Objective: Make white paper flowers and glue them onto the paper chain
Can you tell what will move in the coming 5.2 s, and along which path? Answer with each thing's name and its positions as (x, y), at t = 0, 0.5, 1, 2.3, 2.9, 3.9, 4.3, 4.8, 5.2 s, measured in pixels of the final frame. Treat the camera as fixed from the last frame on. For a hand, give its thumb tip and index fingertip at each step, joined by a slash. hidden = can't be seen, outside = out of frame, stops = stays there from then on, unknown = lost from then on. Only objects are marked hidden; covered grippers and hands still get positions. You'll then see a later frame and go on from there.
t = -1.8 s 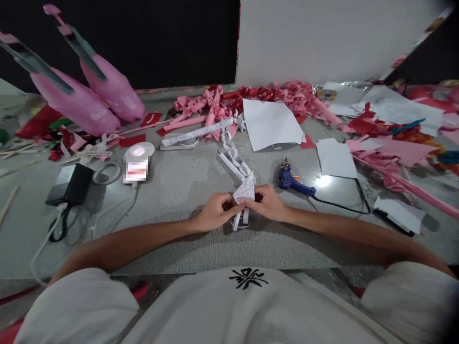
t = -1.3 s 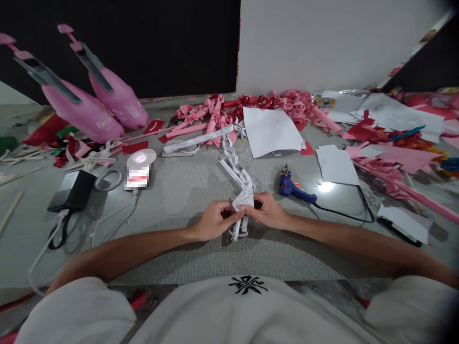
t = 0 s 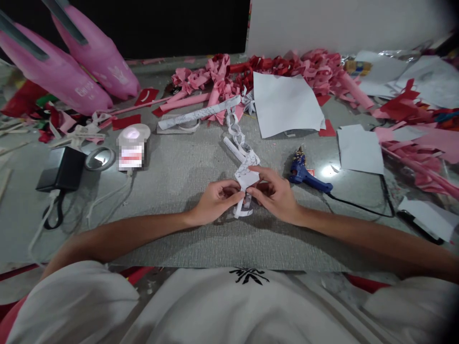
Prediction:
blue hot glue gun: (303, 174) (303, 174) (303, 174) (317, 164) (295, 187) (287, 191) (287, 190) (292, 190) (292, 191)
folded white paper flower piece: (245, 182) (245, 187) (246, 192) (233, 191) (234, 196) (233, 203) stops
left hand: (247, 194)/(245, 193) (249, 197)/(246, 197) (243, 193)/(238, 181) (239, 192)/(243, 173) (239, 194)/(247, 175) (237, 198)/(248, 180) (237, 198)/(247, 179) (237, 196)/(247, 177) (234, 194)/(245, 177)
right hand: (248, 191)/(249, 167) (248, 187)/(246, 176) (257, 185)/(252, 184) (302, 175)/(297, 181) (290, 200)/(288, 210) (282, 204)/(294, 220) (283, 204)/(298, 222) (285, 202)/(303, 222) (285, 203)/(301, 220)

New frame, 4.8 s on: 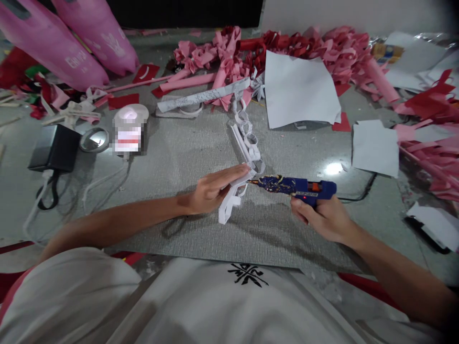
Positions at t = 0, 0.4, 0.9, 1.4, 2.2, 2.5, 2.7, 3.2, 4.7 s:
blue hot glue gun: (298, 187) (298, 188) (291, 194) (294, 192) (326, 174) (337, 168) (309, 167) (304, 160) (304, 160)
folded white paper flower piece: (231, 198) (234, 199) (233, 199) (234, 197) (233, 194) (236, 193) (239, 193) (245, 197) (251, 191)
left hand: (238, 190)/(251, 171) (235, 187)/(249, 170) (234, 188)/(248, 169) (235, 188)/(248, 169) (241, 190)/(242, 174) (240, 188)/(244, 179) (239, 188)/(243, 183) (242, 197)/(241, 199) (251, 193)/(251, 192)
right hand: (288, 200)/(305, 221) (289, 200)/(304, 219) (282, 206)/(294, 220) (286, 202)/(297, 218) unknown

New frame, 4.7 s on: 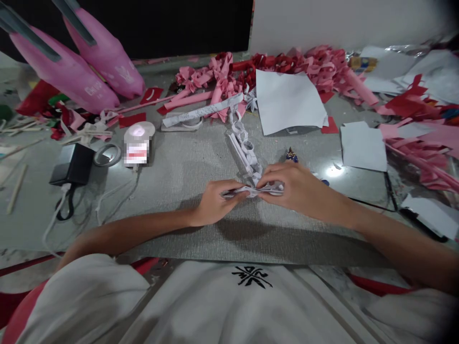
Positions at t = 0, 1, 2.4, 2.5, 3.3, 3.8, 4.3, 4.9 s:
left hand: (250, 193)/(250, 192) (248, 192)/(250, 190) (247, 190)/(248, 189) (248, 191)/(248, 187) (247, 191)/(247, 183) (247, 189)/(246, 180) (247, 188)/(247, 188) (247, 186)/(246, 190)
right hand: (258, 191)/(257, 192) (258, 188)/(257, 192) (251, 188)/(251, 194) (253, 186)/(254, 193) (250, 184)/(250, 191) (264, 172)/(263, 179) (257, 170)/(252, 176) (254, 182)/(254, 191)

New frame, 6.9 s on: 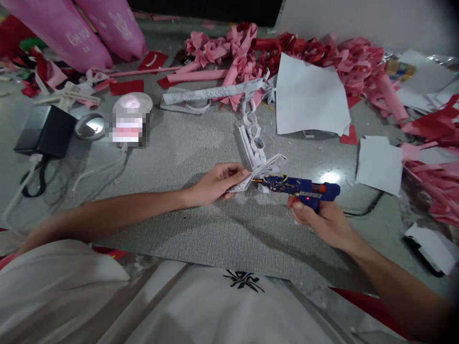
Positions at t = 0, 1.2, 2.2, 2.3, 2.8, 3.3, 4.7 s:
blue hot glue gun: (300, 188) (303, 193) (315, 188) (322, 185) (347, 172) (348, 168) (327, 174)
folded white paper flower piece: (252, 177) (243, 195) stops
left hand: (250, 172)/(247, 182) (252, 182)/(251, 180) (240, 176)/(237, 184) (237, 175)/(232, 186) (239, 162)/(237, 170) (195, 89)/(183, 117) (221, 135)/(206, 149)
right hand: (292, 202)/(292, 210) (291, 208)/(282, 208) (299, 204)/(289, 201) (305, 199)/(294, 199) (327, 185)/(316, 186) (327, 180)/(317, 183) (310, 184)/(302, 184)

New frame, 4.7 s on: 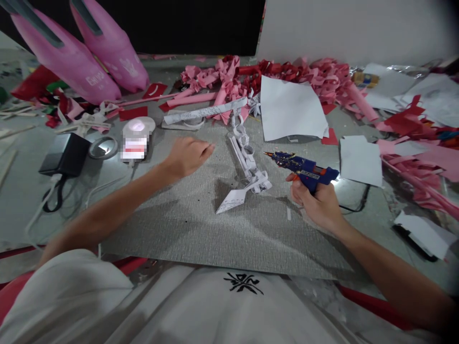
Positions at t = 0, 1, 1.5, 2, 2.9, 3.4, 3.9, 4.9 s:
blue hot glue gun: (304, 169) (307, 178) (288, 188) (285, 188) (286, 190) (281, 190) (280, 191) (282, 187)
folded white paper flower piece: (238, 197) (239, 176) stops
left hand: (214, 145)/(202, 158) (235, 176)/(237, 181) (238, 172)/(238, 183) stops
right hand: (292, 180)/(287, 181) (297, 191)/(285, 191) (281, 199)/(277, 205) (278, 200)/(280, 208) (277, 202)/(288, 215) (275, 201)/(273, 205) (274, 202)/(272, 207) (277, 199)/(283, 209)

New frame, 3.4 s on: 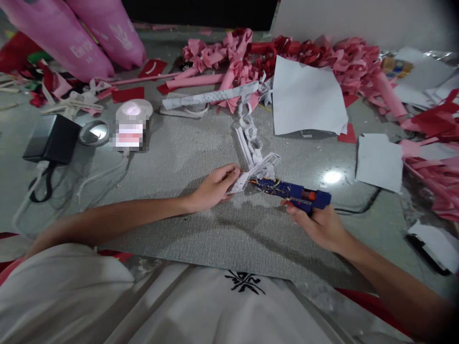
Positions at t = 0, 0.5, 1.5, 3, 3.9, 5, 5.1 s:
blue hot glue gun: (293, 193) (291, 195) (293, 190) hidden (324, 184) stops
folded white paper flower piece: (248, 176) (248, 175) (249, 176) (241, 177) (253, 195) stops
left hand: (245, 170)/(241, 181) (244, 170)/(240, 181) (244, 170)/(242, 180) (248, 177)/(244, 177) (256, 199)/(254, 199) stops
right hand: (284, 205)/(280, 207) (282, 206)/(279, 210) (286, 202)/(291, 212) unknown

